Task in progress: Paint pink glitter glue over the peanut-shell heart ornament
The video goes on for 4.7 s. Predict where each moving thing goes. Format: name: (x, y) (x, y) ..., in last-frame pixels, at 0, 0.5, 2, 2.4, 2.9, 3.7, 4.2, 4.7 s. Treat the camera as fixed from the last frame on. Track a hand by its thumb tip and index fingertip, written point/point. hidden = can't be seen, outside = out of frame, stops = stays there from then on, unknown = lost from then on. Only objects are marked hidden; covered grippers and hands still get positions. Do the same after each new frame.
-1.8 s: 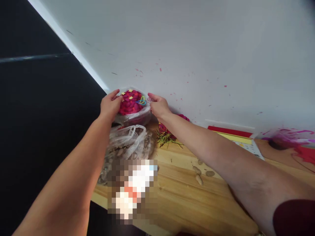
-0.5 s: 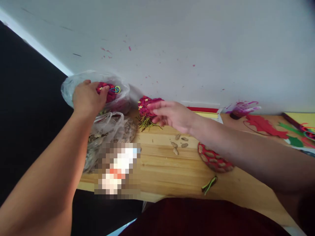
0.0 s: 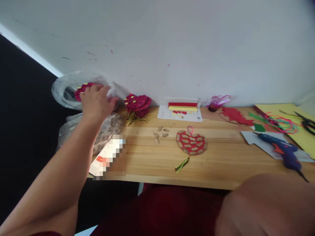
clear plastic bag of magenta ornaments: (80, 92) (90, 93) stops
small bunch of loose peanut shells: (161, 134) (166, 133) (159, 129) (156, 132) (153, 132) (148, 133) stops
left hand: (118, 98)/(111, 88) (165, 141)/(164, 129) (164, 137)/(171, 131) (168, 139)/(172, 133) (155, 129)/(157, 125) (168, 184)/(174, 198) (158, 174)/(167, 171) (154, 177)/(160, 169)

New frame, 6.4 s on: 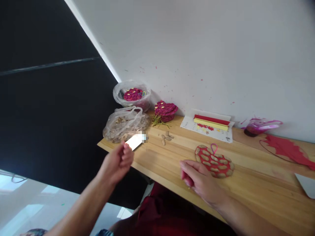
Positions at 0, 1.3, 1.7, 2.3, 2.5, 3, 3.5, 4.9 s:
peanut-shell heart ornament: (215, 161) (215, 161) (215, 161) (215, 161) (215, 161) (215, 163) (215, 163) (237, 153)
right hand: (179, 159)/(182, 178) (255, 185)/(258, 195) outside outside (309, 208)/(293, 195) (268, 189)/(265, 174) outside (247, 166)/(249, 153)

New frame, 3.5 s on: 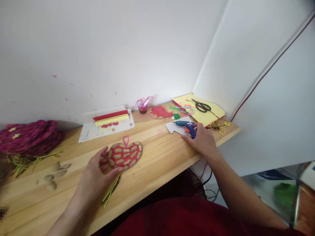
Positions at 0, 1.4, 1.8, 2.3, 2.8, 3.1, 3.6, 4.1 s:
peanut-shell heart ornament: (125, 155) (128, 137) (116, 133) (122, 131) (124, 132) (123, 132) stops
blue hot glue gun: (188, 127) (175, 124) stops
left hand: (122, 164)/(107, 147) (124, 139)/(122, 137) (116, 135)/(113, 132) (124, 138)/(123, 136) (122, 136)/(123, 136) (120, 134)/(121, 136) (123, 136)/(121, 136) (123, 136)/(121, 135)
right hand: (183, 135)/(194, 126) (140, 141)/(142, 129) (146, 102)/(150, 99) (140, 100)/(141, 100) (140, 100)/(142, 102) (141, 97)/(142, 100) stops

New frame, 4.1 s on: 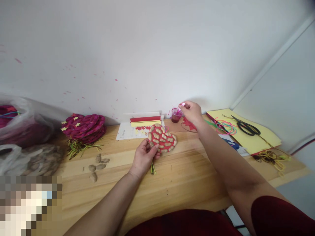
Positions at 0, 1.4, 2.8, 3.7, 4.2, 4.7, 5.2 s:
pink and white brush: (181, 107) (176, 132) (177, 134) (181, 132) (185, 132) (185, 131) (180, 129)
left hand: (161, 145)/(156, 142) (163, 150)/(157, 148) (162, 153)/(155, 153) (160, 152)/(154, 155) (160, 152)/(154, 156) (160, 152)/(155, 154) (161, 151)/(156, 151)
right hand: (180, 105)/(179, 107) (176, 133)/(174, 130) (177, 134)/(175, 132) (180, 132)/(178, 130) (184, 130)/(182, 129) (183, 130)/(182, 129) (182, 128)/(181, 128)

